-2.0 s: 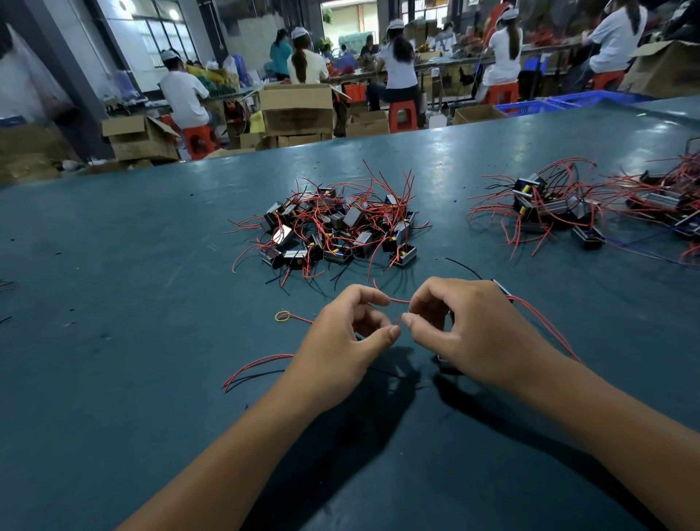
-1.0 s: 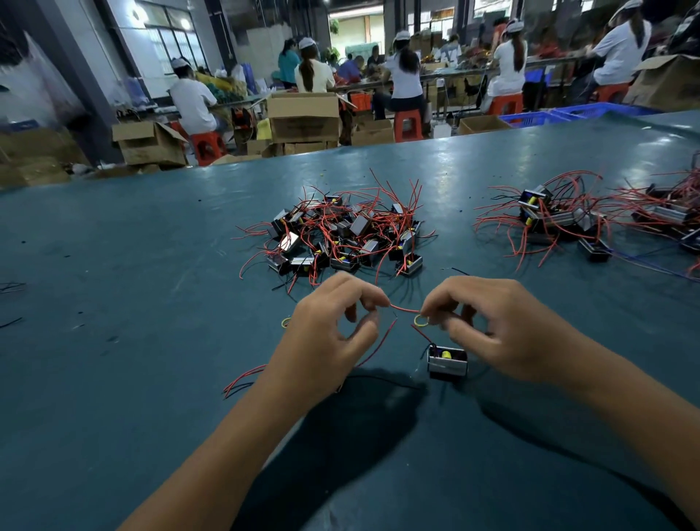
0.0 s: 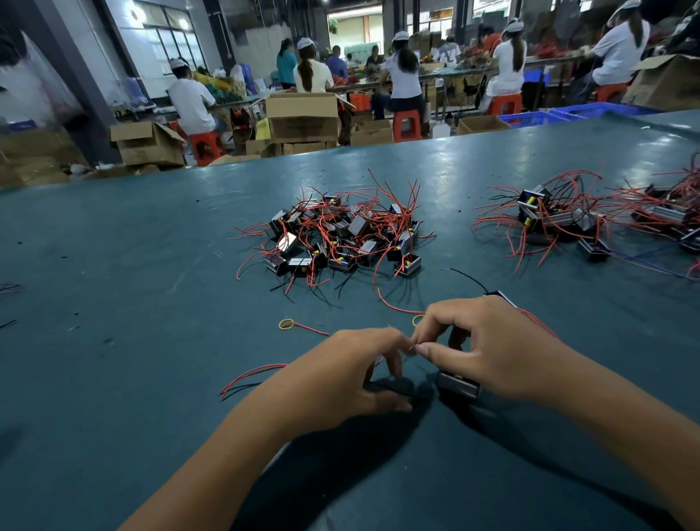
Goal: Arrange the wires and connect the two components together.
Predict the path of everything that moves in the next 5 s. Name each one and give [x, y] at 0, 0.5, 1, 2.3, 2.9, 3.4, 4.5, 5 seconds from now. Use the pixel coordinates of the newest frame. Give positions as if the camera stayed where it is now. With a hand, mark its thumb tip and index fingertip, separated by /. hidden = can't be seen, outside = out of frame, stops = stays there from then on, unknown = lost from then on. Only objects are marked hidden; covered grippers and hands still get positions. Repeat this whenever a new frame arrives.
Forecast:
small black component with red and black wires: [457, 383] [451, 394] [445, 396] [429, 379] [427, 381] [428, 382] [425, 374] [426, 380]
left hand: [414, 405]/[418, 358] [402, 397]/[397, 344] [392, 389]/[399, 371] [393, 340]/[390, 350] [393, 338]/[388, 347] [394, 342]/[391, 349] [381, 320]/[380, 331] [390, 328]/[398, 314]
right hand: [416, 348]/[423, 352] [419, 359]/[432, 362] [407, 351]/[417, 359] [401, 323]/[400, 324] [402, 320]/[401, 321] [399, 320]/[399, 323] [400, 329]/[397, 331] [401, 337]/[399, 342]

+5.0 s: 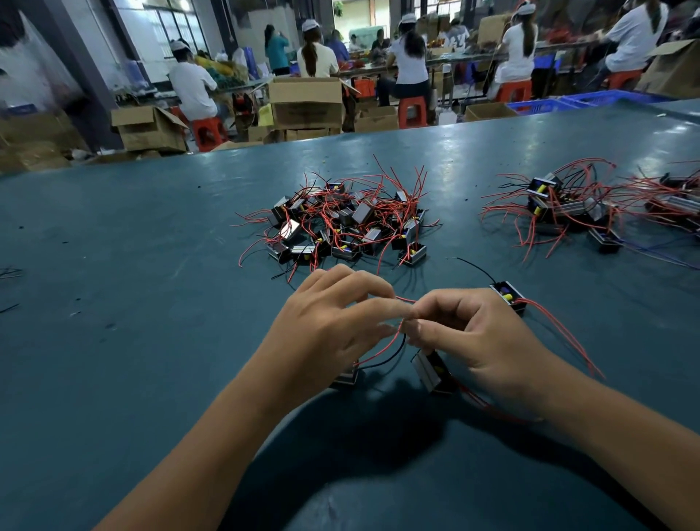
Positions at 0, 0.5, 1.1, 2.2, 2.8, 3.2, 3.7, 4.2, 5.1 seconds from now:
small black component with red and black wires: [433, 371] [436, 370] [432, 370] [437, 383] [443, 377] [437, 380] [444, 382] [445, 377] [441, 372]
left hand: [395, 317]/[403, 303] [394, 314]/[393, 310] [387, 320]/[399, 305] [403, 330]/[398, 335] [388, 311]/[386, 316] [400, 330]/[395, 326] [404, 330]/[392, 346] [411, 329]/[394, 347] [378, 322]/[404, 308]
right hand: [407, 326]/[404, 332] [407, 321]/[410, 326] [406, 330]/[406, 334] [405, 344]/[410, 350] [406, 332]/[411, 338] [404, 337]/[406, 341] [407, 336]/[405, 337] [410, 332]/[410, 334] [407, 318]/[410, 324]

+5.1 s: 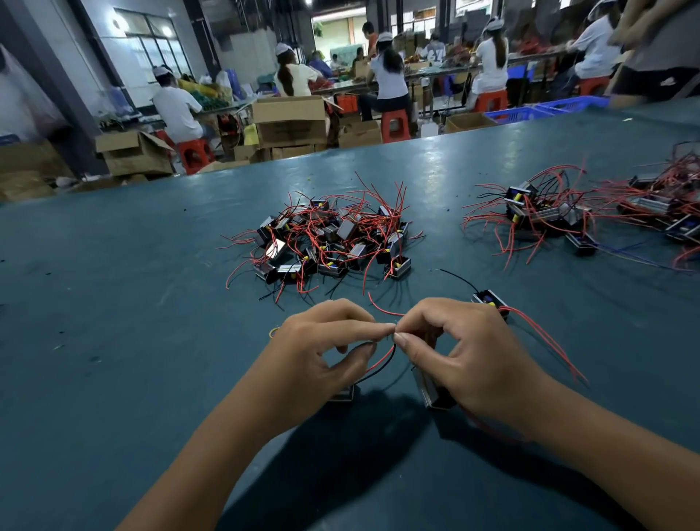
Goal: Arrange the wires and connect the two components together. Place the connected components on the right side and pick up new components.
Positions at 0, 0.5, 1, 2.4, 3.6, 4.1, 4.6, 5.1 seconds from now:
small black component with red and black wires: [343, 393] [342, 392] [343, 392] [339, 392] [334, 396] [338, 387] [377, 364] [394, 348]
small black component with red and black wires: [433, 386] [433, 387] [436, 377] [427, 390] [422, 394] [425, 399] [401, 339] [393, 324]
left hand: [369, 340]/[394, 324] [383, 345]/[388, 330] [381, 345]/[377, 350] [388, 339]/[388, 326] [382, 353]/[370, 369] [353, 396]/[342, 377] [391, 347]/[384, 357] [394, 331]/[388, 349]
right hand: [397, 334]/[400, 341] [394, 337]/[399, 344] [396, 328]/[401, 334] [393, 339]/[392, 344] [386, 352]/[385, 351] [406, 338]/[441, 340] [396, 336]/[402, 332] [384, 357]/[380, 337]

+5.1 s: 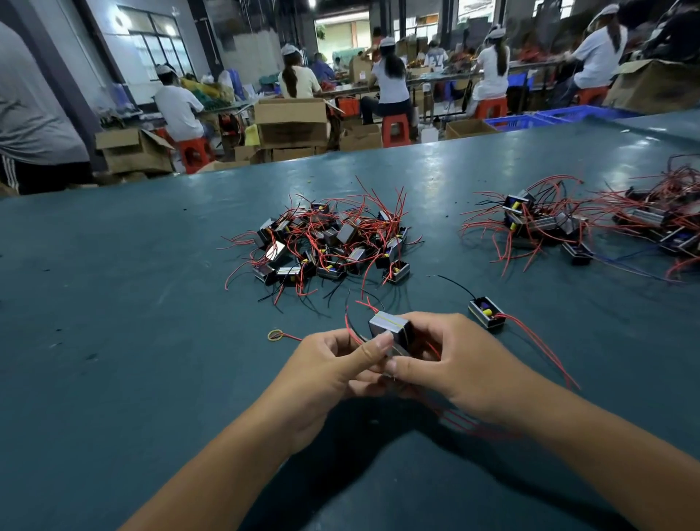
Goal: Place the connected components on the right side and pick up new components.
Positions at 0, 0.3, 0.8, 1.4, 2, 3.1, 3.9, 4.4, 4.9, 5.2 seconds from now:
small black component with red and black wires: [392, 353] [437, 275] [533, 172] hidden hidden hidden hidden hidden hidden hidden
small black component with red and black wires: [390, 328] [446, 260] [540, 166] hidden hidden hidden hidden hidden hidden hidden
small black component with red and black wires: [398, 272] [398, 272] [398, 272] [395, 261] [369, 342] [391, 376] [372, 377] [357, 367] [354, 367] [337, 363]
small black component with red and black wires: [383, 261] [383, 261] [383, 261] [383, 261] [383, 261] [383, 261] [383, 261] [384, 268] [426, 262] [421, 338]
left hand: [391, 336]/[385, 353] [372, 323]/[376, 345] [367, 331]/[370, 351] [361, 330]/[364, 350] [374, 339]/[385, 324] [401, 379]/[403, 359] [377, 379]/[384, 348] [356, 353]/[357, 353] [351, 316]/[351, 277] [351, 353]/[352, 341]
right hand: [381, 361]/[378, 342] [433, 287]/[435, 282] [528, 190]/[550, 170] [392, 277]/[399, 252] [373, 362]/[372, 299] [389, 341]/[397, 347] [422, 287]/[397, 289] [369, 253]/[386, 252] [398, 267]/[417, 242] [409, 352]/[414, 330]

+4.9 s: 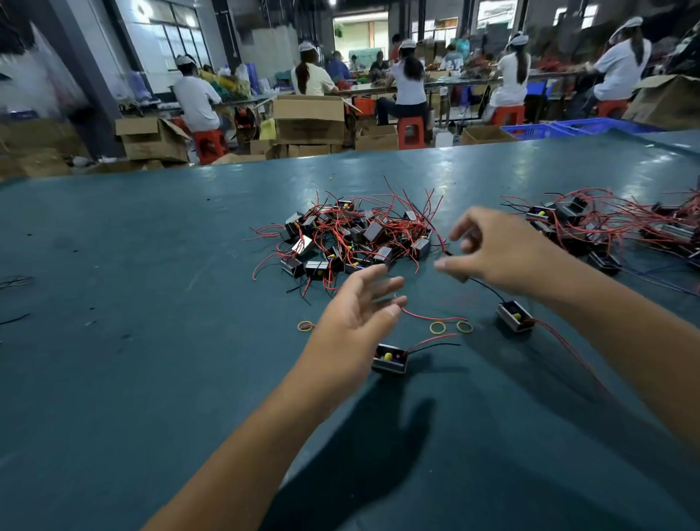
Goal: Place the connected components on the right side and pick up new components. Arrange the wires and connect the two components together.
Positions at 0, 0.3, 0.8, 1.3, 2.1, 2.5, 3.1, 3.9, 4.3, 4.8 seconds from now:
small black component with red and black wires: [389, 359] [373, 354] hidden hidden hidden hidden [361, 359] stops
small black component with red and black wires: [462, 263] [456, 335] [445, 371] [442, 371] [439, 375] [448, 372] [450, 368] [442, 374] stops
left hand: [389, 310]/[389, 273] [382, 347]/[383, 335] [380, 317]/[381, 323] [417, 367]/[416, 361] [383, 351]/[389, 348] [389, 378]/[406, 380] [395, 362]/[385, 371] [377, 339]/[379, 352] [352, 312]/[354, 322] [372, 356]/[365, 358]
right hand: [432, 266]/[452, 243] [442, 348]/[448, 327] [432, 385]/[419, 352] [429, 385]/[417, 351] [425, 389]/[421, 358] [431, 382]/[441, 360] [417, 371]/[425, 371] [424, 358]/[437, 362] [431, 355]/[443, 358] [434, 353]/[449, 357]

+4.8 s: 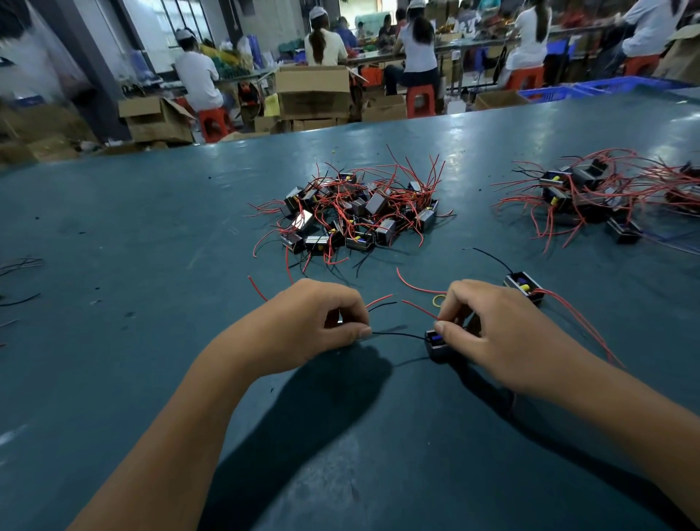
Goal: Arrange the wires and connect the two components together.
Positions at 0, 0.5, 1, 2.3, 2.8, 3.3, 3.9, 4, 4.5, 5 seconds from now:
small black component with red and black wires: [337, 325] [337, 325] [327, 346] [339, 365] [340, 367] [343, 369] [354, 370] stops
small black component with red and black wires: [441, 344] [453, 338] [458, 329] [463, 332] [464, 332] [464, 333] [457, 339] [459, 340] [461, 330] [462, 325]
left hand: [370, 330]/[362, 332] [359, 292]/[352, 301] [346, 321]/[344, 320] [370, 339]/[361, 352] [370, 342]/[363, 355] [385, 359]/[371, 334] [398, 316]/[393, 319] [406, 319]/[400, 322] [420, 333]/[413, 333] [401, 328]/[399, 331]
right hand: [435, 326]/[450, 329] [422, 337]/[431, 336] [429, 332]/[437, 329] [460, 316]/[459, 319] [446, 305]/[456, 330] [443, 310]/[456, 328] [445, 310]/[451, 320] [441, 310]/[451, 319] [420, 331]/[420, 333] [438, 309]/[431, 314]

